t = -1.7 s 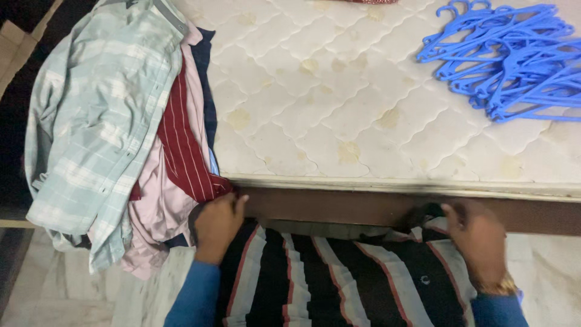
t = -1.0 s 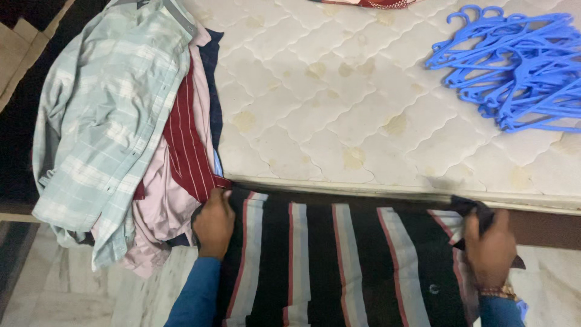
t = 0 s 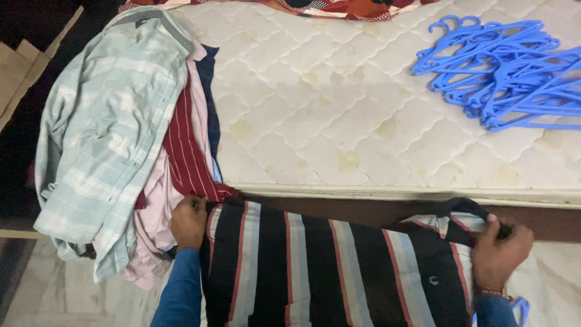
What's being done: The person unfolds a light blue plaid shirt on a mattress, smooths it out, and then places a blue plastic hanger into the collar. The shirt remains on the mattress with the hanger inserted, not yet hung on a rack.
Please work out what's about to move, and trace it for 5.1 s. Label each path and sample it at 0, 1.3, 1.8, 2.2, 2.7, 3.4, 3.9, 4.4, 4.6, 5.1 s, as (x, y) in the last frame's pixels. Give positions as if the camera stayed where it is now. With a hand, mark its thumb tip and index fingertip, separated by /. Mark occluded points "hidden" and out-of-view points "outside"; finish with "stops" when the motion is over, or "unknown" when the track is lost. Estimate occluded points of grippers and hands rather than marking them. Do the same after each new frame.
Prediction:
black striped polo shirt: (340, 271) (356, 264) (351, 271) (345, 269) (338, 273) (347, 267) (343, 272) (343, 266) (340, 266) (333, 269)
left hand: (204, 197)/(197, 202) (250, 183)/(243, 178) (265, 207)/(252, 196) (247, 199)/(235, 202) (237, 214)/(233, 214) (258, 213)/(247, 211) (242, 213)/(235, 208) (233, 220)/(225, 209) (235, 220)/(224, 207) (228, 219)/(213, 208)
right hand: (491, 223)/(496, 233) (494, 221)/(497, 226) (455, 219)/(459, 220) (449, 218)/(453, 218) (428, 213)/(433, 214) (443, 212)/(450, 217) (446, 216)/(454, 215) (464, 209)/(471, 215) (458, 216)/(465, 222) (439, 227)/(441, 226)

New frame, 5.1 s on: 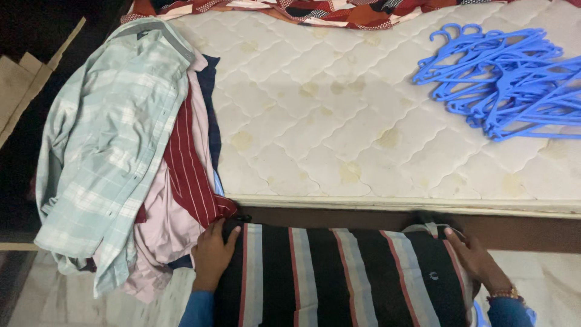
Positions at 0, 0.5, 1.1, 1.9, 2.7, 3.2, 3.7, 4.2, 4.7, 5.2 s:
black striped polo shirt: (345, 278) (335, 270) stops
left hand: (237, 228)/(222, 218) (136, 216)/(144, 217) (254, 189)/(238, 151) (254, 190)/(236, 156) (256, 188)/(237, 156) (252, 185)/(235, 158) (245, 188)/(234, 167) (246, 195)/(235, 175) (251, 185)/(239, 166) (253, 186)/(240, 167)
right hand: (450, 233)/(451, 231) (449, 206)/(446, 198) (384, 192)/(396, 152) (386, 197)/(394, 154) (390, 195)/(398, 154) (386, 193)/(398, 157) (379, 191)/(394, 161) (374, 191)/(393, 167) (382, 184)/(398, 160) (389, 190)/(403, 161)

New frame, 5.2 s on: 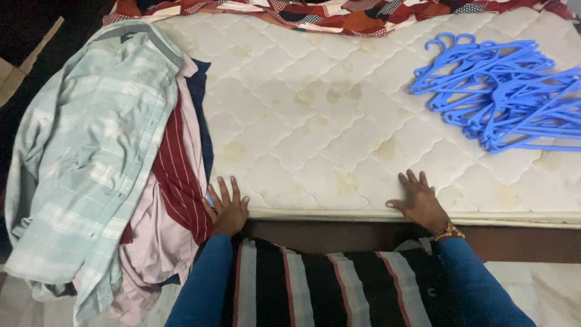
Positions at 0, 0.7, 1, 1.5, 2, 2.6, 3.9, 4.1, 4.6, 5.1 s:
black striped polo shirt: (336, 291) (343, 291) (345, 297) (350, 303) (348, 306) (301, 289) stops
left hand: (247, 199)/(234, 179) (232, 255)/(227, 238) (227, 226)/(222, 223) (238, 230)/(235, 229) (237, 229)/(233, 229) (160, 148)/(198, 126) (171, 162)/(208, 138) (213, 159)/(223, 145) (152, 171)/(123, 146) (140, 167)/(127, 159)
right hand: (389, 205)/(402, 175) (433, 251)/(440, 247) (435, 247)/(439, 244) (416, 211)/(423, 200) (390, 190)/(410, 165) (493, 107)/(441, 100) (502, 135)/(445, 122) (414, 154)/(406, 144) (313, 188)/(306, 153) (263, 185)/(254, 160)

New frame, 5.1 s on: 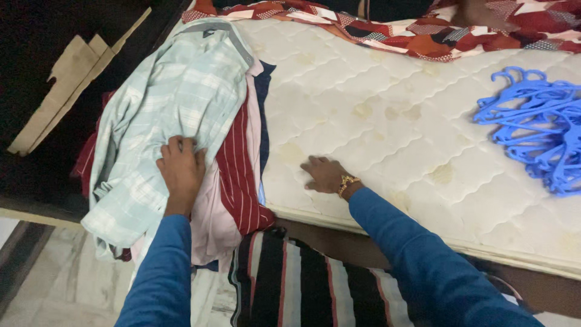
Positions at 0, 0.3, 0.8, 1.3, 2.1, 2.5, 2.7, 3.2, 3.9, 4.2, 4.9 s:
light blue plaid shirt: (165, 136) (165, 137) (165, 146) (204, 165) (251, 177) (321, 171) (321, 168) (288, 204) (333, 188) (329, 187) (508, 136)
left hand: (204, 152)/(193, 143) (201, 147)/(193, 143) (224, 142)/(218, 134) (357, 192)/(357, 180) (211, 137)/(204, 86) (250, 109)/(248, 89) (256, 77)/(244, 64) (305, 95)/(318, 73) (251, 128)/(237, 131) (262, 94)/(270, 104) (383, 9)/(415, 16)
right hand: (307, 188)/(301, 162) (312, 188)/(304, 166) (302, 174)/(304, 161) (321, 118)/(302, 138) (397, 137)/(389, 124) (523, 109)/(520, 90) (499, 123)/(486, 112) (323, 197)/(328, 149) (478, 94)/(464, 100) (446, 125)/(426, 125) (566, 123)/(561, 101)

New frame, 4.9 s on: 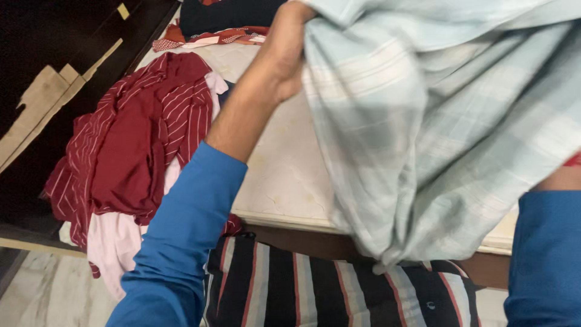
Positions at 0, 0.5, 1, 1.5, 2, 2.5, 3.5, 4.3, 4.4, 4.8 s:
light blue plaid shirt: (436, 114) (345, 181) (357, 186) (354, 188) (354, 202) (355, 201) (364, 180) (351, 197) stops
left hand: (317, 9)/(347, 15) (271, 132)/(272, 121) (293, 147)/(302, 140) (295, 148)/(285, 153) (286, 140)/(276, 140) (296, 149)/(295, 144) (299, 79)/(290, 79) (300, 161)/(293, 157) (288, 156)/(282, 149) (283, 154)/(276, 156)
right hand: (497, 102)/(492, 83) (416, 128)/(426, 112) (422, 139)/(427, 127) (454, 159)/(456, 162) (425, 155)/(424, 156) (428, 156)/(433, 151) (442, 91)/(441, 90) (382, 184)/(380, 171) (389, 178)/(391, 174) (410, 152)/(422, 133)

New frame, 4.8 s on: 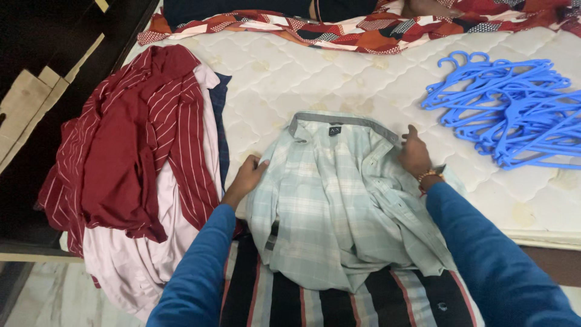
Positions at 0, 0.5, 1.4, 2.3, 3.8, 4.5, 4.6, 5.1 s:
light blue plaid shirt: (343, 202) (340, 192) (347, 189) (355, 192) (354, 200) (328, 201) (329, 201) (333, 199)
left hand: (267, 161)/(260, 163) (243, 130)/(244, 126) (259, 140)/(254, 136) (275, 158)/(270, 164) (220, 170)/(212, 175) (188, 163)/(174, 145) (227, 160)/(211, 144) (266, 149)/(256, 147)
right hand: (398, 149)/(409, 129) (402, 126)/(405, 123) (293, 168)/(297, 135) (327, 138)/(321, 138) (348, 145)/(343, 144) (345, 161)/(341, 154) (364, 162)/(362, 154) (407, 191)/(422, 180)

